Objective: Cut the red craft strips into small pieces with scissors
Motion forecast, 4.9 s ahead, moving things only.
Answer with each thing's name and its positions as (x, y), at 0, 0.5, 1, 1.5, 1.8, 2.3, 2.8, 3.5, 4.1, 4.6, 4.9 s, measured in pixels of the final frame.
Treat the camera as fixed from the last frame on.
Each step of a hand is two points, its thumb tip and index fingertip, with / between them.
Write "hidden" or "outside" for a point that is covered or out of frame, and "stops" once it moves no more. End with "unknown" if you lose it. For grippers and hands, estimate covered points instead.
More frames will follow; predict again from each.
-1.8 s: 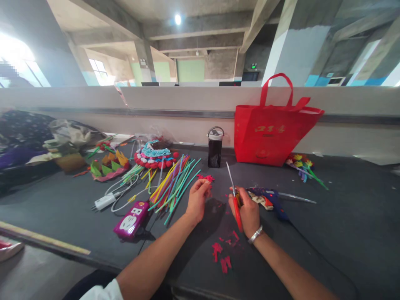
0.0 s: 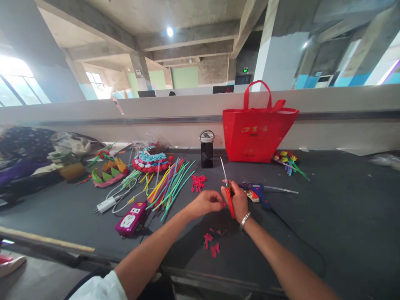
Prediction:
red and yellow handled scissors: (227, 187) (225, 190) (230, 189) (232, 187) (232, 187) (229, 190) (221, 191) (217, 196) stops
small red craft strip: (224, 204) (214, 195) (215, 194) (219, 194) (219, 196) (218, 194) (205, 182) (204, 183) (205, 184) stops
left hand: (221, 209)/(222, 208) (215, 196)/(213, 197) (213, 198)/(214, 198) (217, 197)/(216, 196) (222, 206)/(219, 207) (218, 196)/(217, 197) (206, 183)/(205, 184) (205, 184)/(204, 185) (206, 184)/(204, 185) (208, 186)/(206, 187) (208, 186)/(207, 188)
right hand: (223, 188)/(223, 182) (217, 193)/(220, 182) (221, 190)/(223, 183) (223, 189)/(225, 182) (223, 189)/(225, 182) (221, 192)/(222, 184) (220, 195)/(220, 183) (219, 201)/(214, 189) stops

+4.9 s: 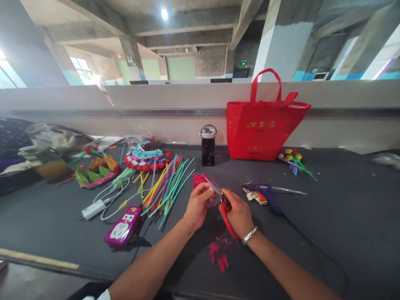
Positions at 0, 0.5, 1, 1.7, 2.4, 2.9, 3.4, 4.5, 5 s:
red and yellow handled scissors: (223, 198) (222, 198) (222, 198) (222, 198) (240, 190) (240, 190) (240, 189) (222, 197) (222, 197)
small red craft strip: (212, 188) (211, 187) (212, 187) (211, 187) (220, 191) (224, 197) (223, 197) (209, 186) (210, 188)
left hand: (215, 190)/(212, 191) (213, 188)/(211, 190) (214, 189)/(212, 191) (214, 189)/(211, 190) (220, 193)/(219, 197) (223, 199)/(221, 203) (222, 200)/(220, 202) (212, 186)/(211, 187) (213, 188)/(211, 188)
right hand: (224, 204)/(219, 191) (224, 204)/(219, 190) (224, 204)/(219, 191) (225, 204)/(218, 192) (229, 194)/(231, 184) unknown

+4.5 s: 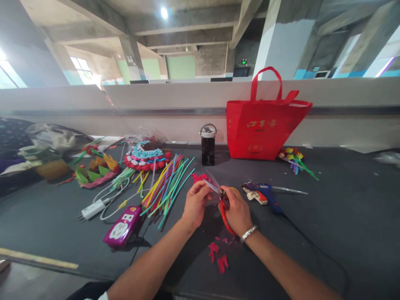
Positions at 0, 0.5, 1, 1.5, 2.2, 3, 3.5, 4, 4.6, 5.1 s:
red and yellow handled scissors: (222, 197) (222, 196) (222, 197) (225, 195) (222, 196) (222, 197) (236, 191) (239, 190) (238, 190) (222, 199)
small red craft strip: (209, 186) (209, 187) (210, 187) (210, 183) (209, 185) (209, 185) (216, 190) (225, 198) (224, 199) (210, 186)
left hand: (212, 186)/(210, 187) (212, 187)/(211, 188) (213, 187)/(211, 187) (212, 185)/(211, 185) (212, 187)/(211, 187) (212, 187)/(211, 188) (217, 192)/(216, 194) (222, 202)/(222, 205) (224, 201)/(223, 203) (212, 187)/(211, 189)
right hand: (226, 202)/(220, 188) (226, 202)/(220, 189) (226, 202)/(219, 190) (226, 200)/(222, 187) (226, 202)/(219, 191) (225, 203)/(218, 191) (228, 192)/(229, 184) (229, 192)/(231, 184) (228, 193)/(230, 185) (223, 204)/(219, 190)

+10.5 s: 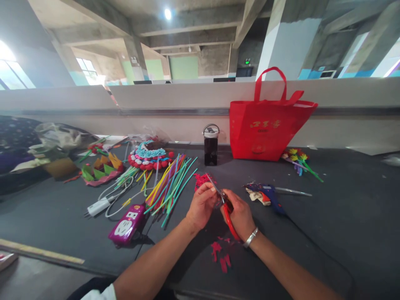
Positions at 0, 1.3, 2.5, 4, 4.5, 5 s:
red and yellow handled scissors: (223, 199) (225, 200) (235, 193) hidden (240, 190) (247, 187)
small red craft strip: (214, 189) (219, 193) (197, 179) hidden hidden hidden
small red craft strip: (216, 249) (216, 249) (216, 249) (229, 225) (223, 194) (225, 199)
left hand: (216, 190)/(214, 190) (219, 193)/(217, 192) (197, 180)/(199, 180) (224, 229)/(225, 223) (221, 199)/(219, 195) (227, 205)/(225, 202)
right hand: (225, 205)/(220, 193) (225, 204)/(220, 194) (231, 193)/(231, 184) unknown

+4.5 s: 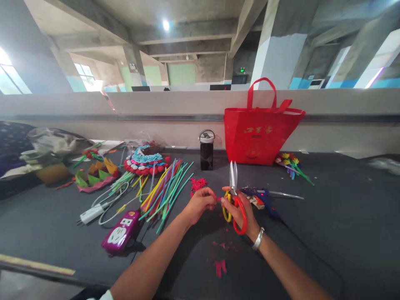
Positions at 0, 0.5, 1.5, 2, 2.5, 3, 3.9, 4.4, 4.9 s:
red and yellow handled scissors: (234, 195) (241, 191) (237, 192) (236, 193) (242, 192) (220, 205) stops
small red craft strip: (218, 199) (219, 204) (225, 201) (224, 202) (220, 196) (207, 187) (209, 189) stops
left hand: (216, 204)/(214, 200) (222, 210)/(220, 207) (224, 202)/(223, 205) (224, 204)/(223, 204) (219, 201)/(218, 201) (209, 188)/(207, 190) (212, 192)/(210, 191) stops
right hand: (223, 199)/(224, 191) (230, 193)/(230, 185) (228, 197)/(226, 188) (228, 198)/(225, 188) (233, 193)/(232, 184) (221, 208)/(217, 192) stops

